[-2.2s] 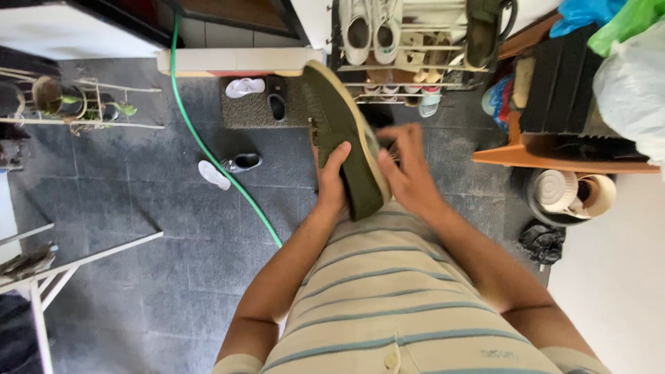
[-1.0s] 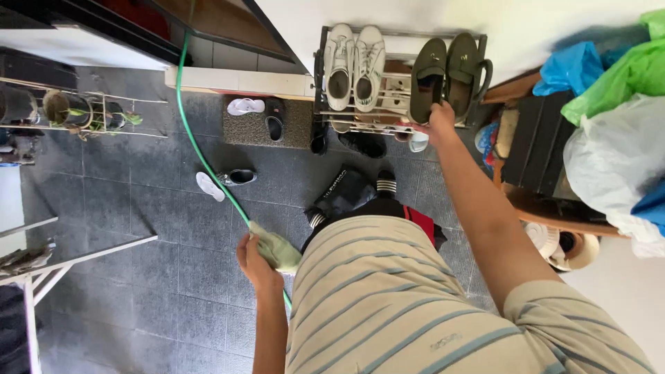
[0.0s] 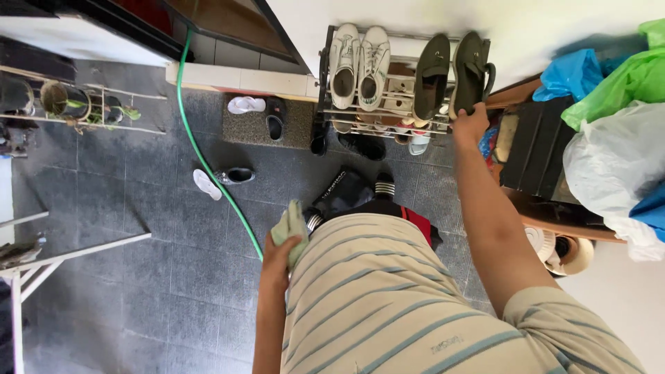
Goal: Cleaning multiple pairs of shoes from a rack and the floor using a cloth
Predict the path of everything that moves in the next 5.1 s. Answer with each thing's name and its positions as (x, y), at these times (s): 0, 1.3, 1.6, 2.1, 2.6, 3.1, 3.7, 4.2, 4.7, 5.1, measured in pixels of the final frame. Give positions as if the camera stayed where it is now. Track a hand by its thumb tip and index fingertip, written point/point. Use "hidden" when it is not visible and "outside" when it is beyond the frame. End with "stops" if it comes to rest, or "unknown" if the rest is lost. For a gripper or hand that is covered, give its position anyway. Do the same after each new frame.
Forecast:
olive green loafer: (469, 75) (389, 117) (376, 134) (389, 101) (399, 110) (301, 165) (224, 168) (279, 143) (306, 159) (284, 153)
pale green cloth: (292, 231) (326, 277) (222, 224) (311, 256) (315, 218) (322, 228) (333, 265) (281, 252) (329, 219) (300, 225)
left hand: (303, 235)/(284, 226) (345, 321)/(350, 306) (253, 255)/(225, 232) (335, 298)/(344, 277) (308, 226)/(305, 171) (289, 221)/(298, 186) (199, 239)/(226, 181) (231, 213)/(278, 172) (249, 216)/(282, 186) (239, 206)/(272, 185)
right hand: (464, 110)/(472, 106) (388, 236)/(392, 214) (382, 253)/(379, 241) (403, 226)/(395, 217) (392, 220)/(393, 211) (331, 288)/(346, 218) (338, 243)/(333, 242) (277, 282)/(274, 260) (325, 252)/(300, 222) (301, 254)/(296, 222)

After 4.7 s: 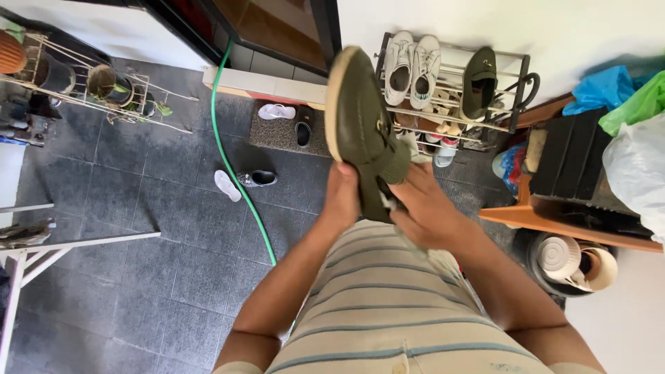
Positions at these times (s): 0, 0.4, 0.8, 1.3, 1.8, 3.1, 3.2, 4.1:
olive green loafer: (366, 133) (342, 129) (357, 130) (357, 132) (387, 130) (313, 127) (355, 139) (303, 118)
pale green cloth: (405, 171) (386, 168) (381, 172) (379, 183) (397, 223) (415, 149) (427, 112) (398, 194)
left hand: (346, 148)/(360, 140) (325, 149)/(345, 143) (348, 150)/(360, 136) (343, 158)/(365, 140) (365, 174)/(365, 109) (283, 129)/(318, 118) (332, 171)/(329, 150) (270, 119)/(301, 118)
right hand: (394, 209)/(380, 170) (383, 198)/(382, 165) (379, 174)/(387, 175) (388, 180)/(375, 148) (380, 204)/(381, 205) (429, 150)/(428, 143) (412, 154)/(443, 108) (411, 191)/(411, 199)

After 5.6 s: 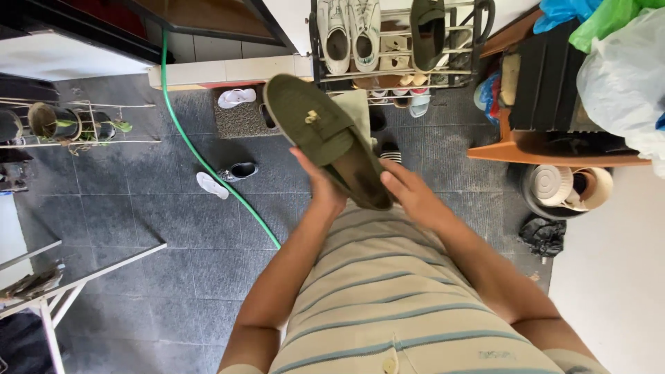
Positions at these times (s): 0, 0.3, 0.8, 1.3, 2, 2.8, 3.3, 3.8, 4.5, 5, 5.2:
olive green loafer: (427, 31) (427, 31) (427, 31) (427, 31) (440, 33) (441, 29) (462, 37) hidden hidden hidden hidden
olive green loafer: (326, 139) (391, 81) (474, 13) (478, 7) (502, 3) (502, 3) (502, 3) hidden hidden hidden hidden
pale green cloth: (353, 112) (347, 125) (317, 170) (324, 189) (325, 195) (328, 202) (316, 185) (295, 171) (350, 201) (365, 238) (346, 258)
left hand: (283, 132)/(320, 128) (316, 116)/(335, 102) (282, 176)/(301, 154) (287, 212)/(305, 180) (290, 217)/(307, 187) (294, 227)/(310, 195) (297, 177)/(298, 172) (279, 160)/(290, 154) (353, 191)/(354, 187) (361, 237)/(363, 229) (336, 254)/(338, 247)
right hand: (386, 173)/(379, 159) (412, 146)/(412, 131) (463, 62)/(463, 65) (468, 54)/(482, 53) (440, 68)/(455, 68) (439, 75)/(450, 67) (462, 155)/(476, 147) (430, 256)/(434, 256) (397, 308)/(398, 306) (447, 328)/(446, 328) (461, 305)/(462, 305)

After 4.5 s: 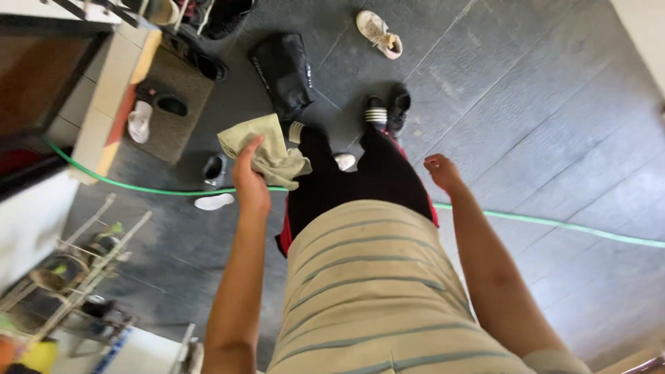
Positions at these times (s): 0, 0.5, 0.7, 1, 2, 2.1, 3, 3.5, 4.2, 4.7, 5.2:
pale green cloth: (265, 152) (313, 168) (323, 194) (330, 210) (328, 159) (338, 146) (402, 98) (387, 80) (436, 145) (460, 105) outside
white high-top sneaker with red heel: (345, 162) (345, 162) (345, 162) (345, 162) (345, 162) (345, 162) (332, 82) (327, 97) (356, 90) (340, 183) (302, 175)
white high-top sneaker with red heel: (379, 34) (379, 34) (379, 34) (379, 34) (379, 34) (379, 34) (379, 34) (378, 40) (416, 93) (429, 69) outside
left hand: (254, 143)/(255, 135) (306, 173)/(304, 161) (309, 204)/(307, 194) (323, 214)/(320, 207) (335, 168)/(319, 152) (344, 156)/(335, 140) (338, 95)/(335, 93) (323, 97)/(320, 98) (356, 116)/(354, 115) (346, 178)/(314, 169) (338, 180)/(304, 176)
right hand: (426, 163)/(426, 160) (487, 131)/(487, 130) (483, 99)/(484, 97) (439, 77)/(435, 77) (434, 119)/(428, 114) (415, 137)/(410, 126) (400, 80)/(405, 92) (387, 68)/(390, 65) (424, 123)/(436, 118) (436, 82)/(451, 60) outside

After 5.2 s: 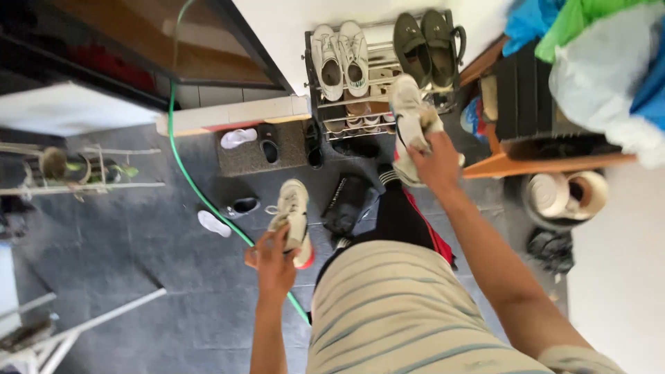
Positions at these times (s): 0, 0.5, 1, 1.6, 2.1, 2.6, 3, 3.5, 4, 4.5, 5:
pale green cloth: (410, 171) (419, 92) (437, 72) (457, 67) (448, 77) (316, 106) (335, 88) (334, 119) (354, 123) (329, 147) (313, 151)
white high-top sneaker with red heel: (293, 221) (315, 191) (325, 187) (316, 175) (310, 159) (339, 154) (311, 114) (299, 136) (305, 141) (284, 166) (325, 170)
white high-top sneaker with red heel: (414, 119) (414, 35) (437, 17) (457, 12) (455, 5) (443, 22) stops
left hand: (301, 249)/(288, 228) (332, 222)/(318, 211) (344, 215)/(329, 208) (332, 204)/(320, 195) (329, 189)/(314, 176) (331, 159)/(330, 150) (335, 174)/(323, 178) (337, 168)/(339, 171) (310, 151)/(254, 130) (270, 169)/(282, 134) (267, 147)/(309, 131)
right hand: (408, 149)/(428, 140) (418, 79)/(433, 72) (439, 55)/(452, 51) (458, 42)/(479, 23) (455, 48)/(488, 28) (335, 120)/(329, 97) (343, 107)/(339, 92) (336, 137)/(316, 162) (336, 161)/(327, 151) (348, 164)/(333, 146) (329, 178)/(321, 171)

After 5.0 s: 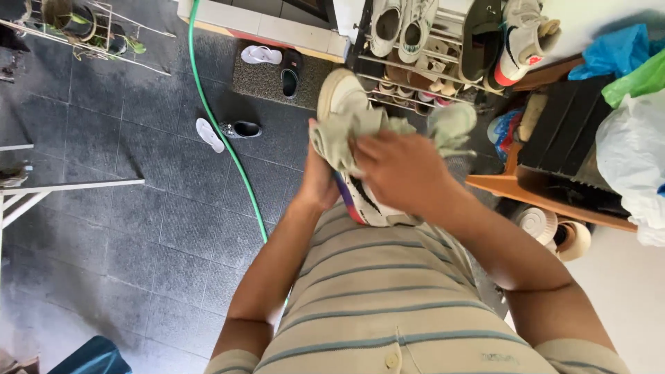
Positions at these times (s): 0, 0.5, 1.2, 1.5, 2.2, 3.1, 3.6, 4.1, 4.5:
olive green loafer: (481, 39) (481, 39) (481, 39) (481, 39) (481, 39) (481, 39) (481, 39) (481, 39) (507, 44)
olive green loafer: (524, 46) (524, 46) (524, 46) (524, 46) (524, 46) (524, 46) (524, 46) (524, 47) (540, 33)
pale green cloth: (359, 135) (345, 94) (392, 114) (419, 137) (379, 168) (376, 128) (407, 95) (367, 138) (371, 146)
white high-top sneaker with red heel: (359, 156) (377, 177) (354, 154) (372, 145) (325, 188) (351, 153) (371, 126) (322, 156) (333, 171)
white high-top sneaker with red heel: (525, 44) (525, 44) (525, 44) (525, 44) (498, 43) (458, 36) stops
left hand: (314, 113)/(358, 109) (329, 128)/(355, 115) (330, 160)/(358, 124) (348, 151)/(363, 121) (308, 186)/(318, 156) (314, 142)/(339, 124) (344, 105)/(375, 98) (326, 159)/(315, 154) (309, 174)/(324, 150)
right hand: (364, 169)/(358, 158) (370, 141)/(350, 100) (399, 141)/(392, 109) (490, 78)/(491, 55) (479, 76)/(498, 77) (378, 150)/(373, 110) (415, 120)/(422, 104) (476, 103)/(492, 83) (505, 78)/(522, 70)

